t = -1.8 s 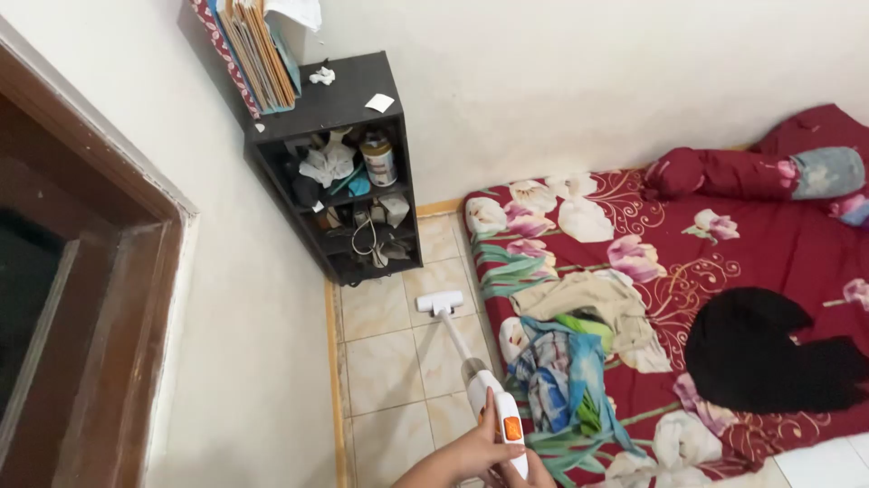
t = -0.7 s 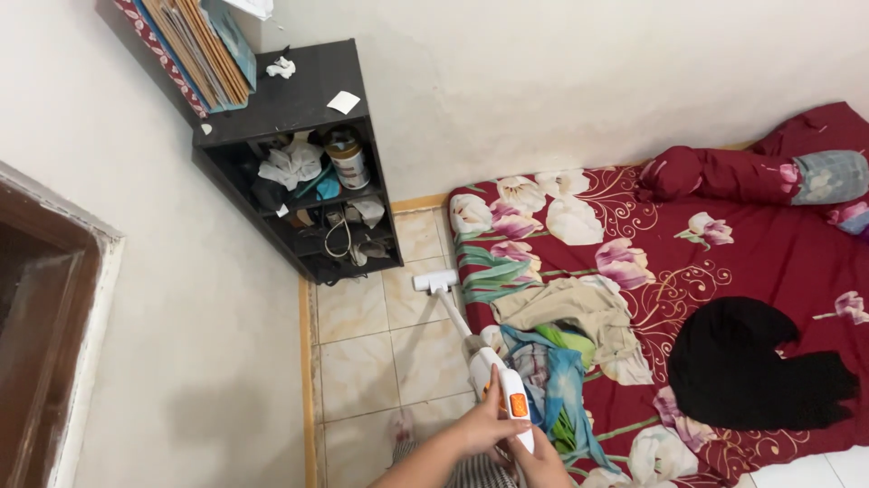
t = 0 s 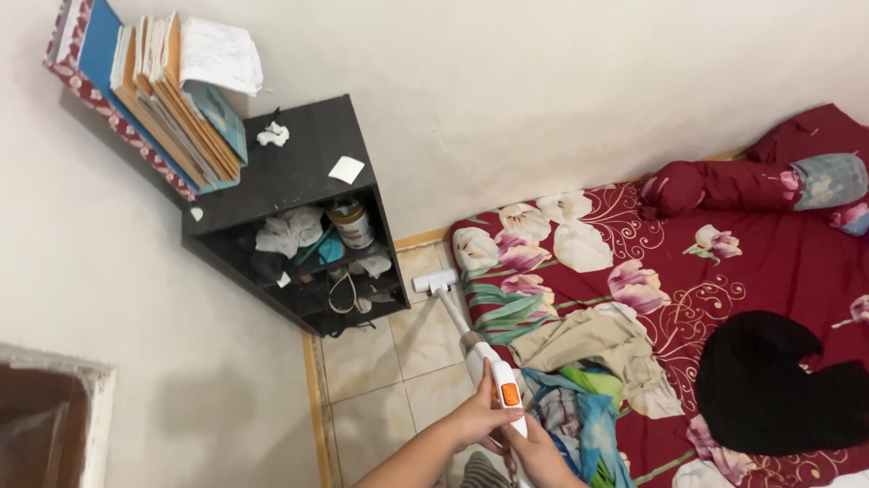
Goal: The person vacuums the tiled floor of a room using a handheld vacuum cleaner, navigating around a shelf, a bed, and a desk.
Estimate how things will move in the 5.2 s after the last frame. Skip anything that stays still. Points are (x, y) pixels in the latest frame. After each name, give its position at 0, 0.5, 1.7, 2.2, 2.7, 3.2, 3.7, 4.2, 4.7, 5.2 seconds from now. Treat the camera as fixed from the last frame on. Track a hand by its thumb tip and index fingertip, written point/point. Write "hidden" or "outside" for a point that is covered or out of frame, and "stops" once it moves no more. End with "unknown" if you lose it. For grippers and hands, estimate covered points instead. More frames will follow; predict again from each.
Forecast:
white and orange stick vacuum cleaner: (477, 350) (456, 295) (464, 307) (445, 317) (426, 330) (446, 394) outside outside (519, 471) outside
left hand: (519, 412)/(479, 361) (496, 348)/(457, 313) (504, 361)/(468, 327) (482, 379)/(449, 342) (456, 400)/(439, 345) (478, 484)/(460, 414) outside outside outside/(536, 478) outside
right hand: (505, 427)/(500, 419) (483, 359)/(477, 354) (491, 380)/(486, 377) (469, 391)/(466, 387) (441, 408)/(452, 401) (462, 485)/(478, 479) outside outside outside outside

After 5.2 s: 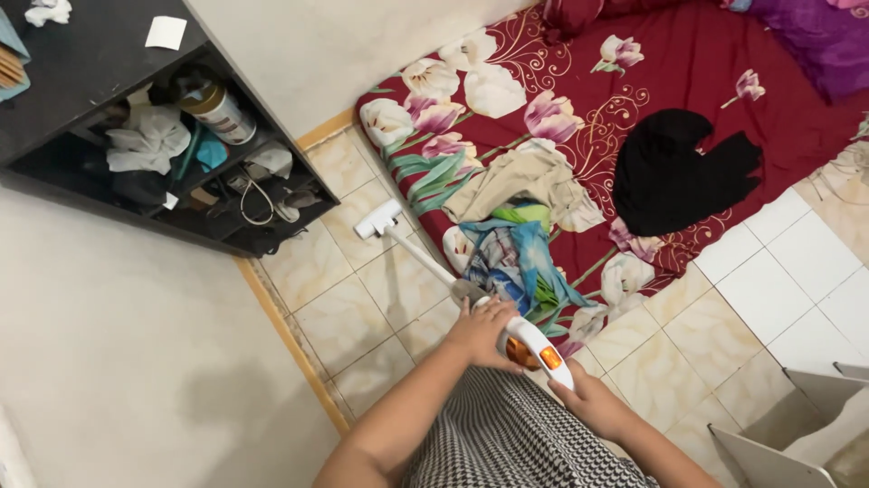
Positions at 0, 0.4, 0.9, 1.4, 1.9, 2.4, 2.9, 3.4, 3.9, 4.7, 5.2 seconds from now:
white and orange stick vacuum cleaner: (470, 294) (431, 278) (437, 287) (480, 312) (468, 306) (466, 319) (470, 361) (448, 340) (530, 354) (520, 379) (502, 400)
left hand: (517, 376)/(513, 310) (462, 335)/(467, 291) (474, 339)/(474, 298) (527, 362)/(525, 316) (512, 346)/(490, 298) (495, 360)/(447, 331) (460, 389)/(416, 358) (472, 409)/(421, 387) (549, 397)/(496, 382) (575, 398)/(544, 352) (571, 403)/(524, 375)
right hand: (549, 382)/(555, 375) (494, 356)/(499, 349) (512, 361)/(511, 348) (583, 385)/(584, 380) (560, 353)/(563, 347) (543, 355)/(544, 350) (552, 400)/(547, 390) (513, 364)/(520, 352) (616, 367)/(608, 351) (623, 399)/(623, 393) (590, 415)/(587, 418)

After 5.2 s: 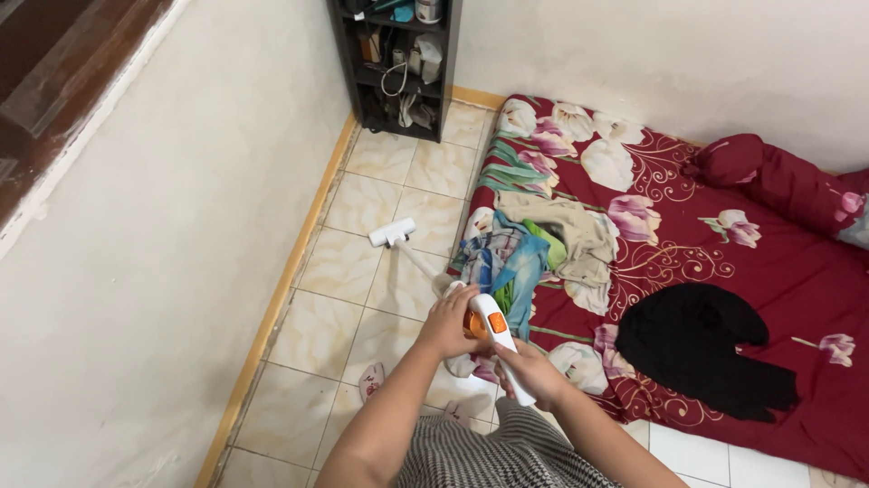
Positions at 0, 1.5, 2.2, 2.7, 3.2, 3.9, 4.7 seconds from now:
white and orange stick vacuum cleaner: (447, 286) (474, 284) (441, 282) (482, 337) (466, 284) (464, 314) (377, 420)
left hand: (487, 342)/(475, 291) (533, 313)/(530, 301) (490, 309)/(484, 299) (540, 353)/(534, 343) (512, 321)/(511, 308) (479, 383)/(489, 359) outside
right hand: (495, 345)/(489, 354) (553, 342)/(552, 359) (499, 337)/(500, 348) (567, 399)/(551, 398) (513, 359)/(509, 358) (468, 425)/(469, 419) outside

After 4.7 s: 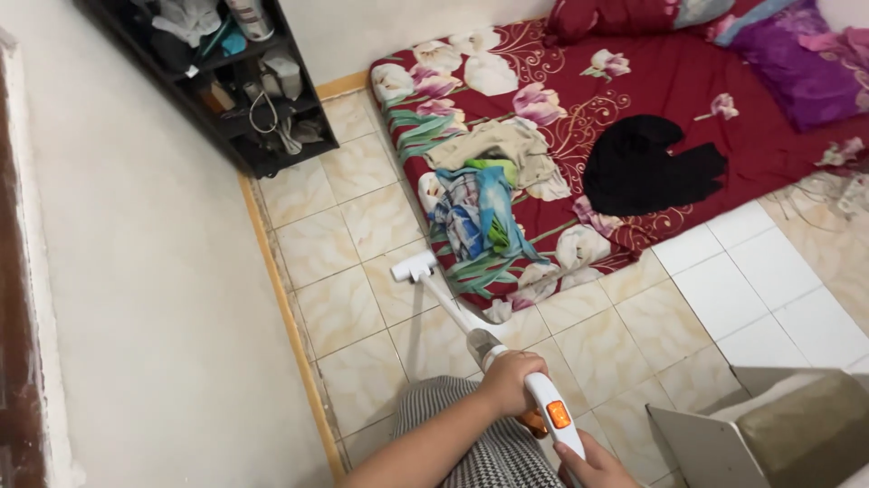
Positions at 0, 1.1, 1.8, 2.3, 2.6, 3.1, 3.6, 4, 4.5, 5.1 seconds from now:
white and orange stick vacuum cleaner: (486, 348) (429, 300) (452, 336) (464, 295) (456, 232) (503, 222) (583, 251) (535, 210) (489, 175) (473, 179)
left hand: (546, 406)/(543, 382) (464, 343)/(464, 328) (496, 393)/(497, 374) (515, 342)/(515, 322) (502, 266)/(503, 251) (554, 249)/(550, 236) (660, 279)/(652, 257) (600, 227)/(595, 210) (538, 184)/(532, 170) (509, 176)/(499, 172)
right hand: (558, 449)/(552, 435) (456, 377)/(456, 385) (499, 437)/(499, 430) (526, 363)/(522, 366) (513, 280)/(511, 290) (580, 257)/(568, 260) (699, 280)/(690, 286) (634, 227)/(627, 234) (561, 186)/(554, 194) (535, 179)/(539, 190)

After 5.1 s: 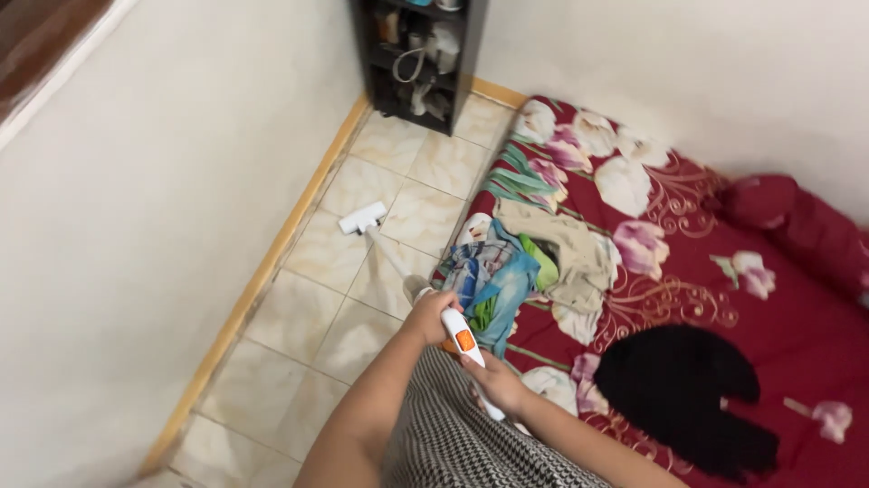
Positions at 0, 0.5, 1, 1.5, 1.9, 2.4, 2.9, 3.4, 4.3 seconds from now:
white and orange stick vacuum cleaner: (421, 293) (396, 324) (400, 344) (396, 353) (360, 349) (377, 376) (424, 460) (406, 437) (322, 344)
left hand: (461, 324)/(454, 311) (449, 354)/(446, 341) (457, 380)/(456, 365) (450, 390)/(450, 373) (406, 382)/(406, 366) (418, 413)/(417, 400) outside/(476, 482) (464, 477)/(458, 458) (375, 372)/(370, 360)
right hand: (464, 356)/(463, 368) (461, 387)/(457, 394) (471, 412)/(469, 424) (462, 425)/(455, 425) (407, 421)/(409, 419) (426, 452)/(426, 448) outside outside/(488, 480) (386, 421)/(397, 406)

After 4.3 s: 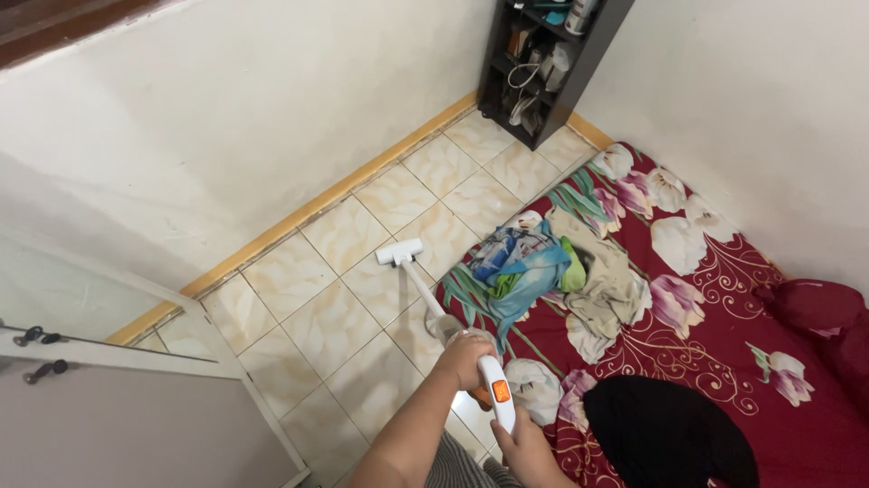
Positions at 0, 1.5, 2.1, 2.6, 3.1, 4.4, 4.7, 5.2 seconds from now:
white and orange stick vacuum cleaner: (452, 332) (415, 346) (491, 469) (422, 387) (340, 347) outside outside outside
left hand: (492, 375)/(491, 363) (463, 383)/(462, 370) outside (478, 398)/(473, 391) (393, 365)/(388, 350) outside/(427, 482) outside (342, 487)/(334, 476)
right hand: (494, 424)/(503, 415) (483, 436)/(490, 410) outside (508, 445)/(514, 426) (405, 402)/(421, 386) outside outside outside

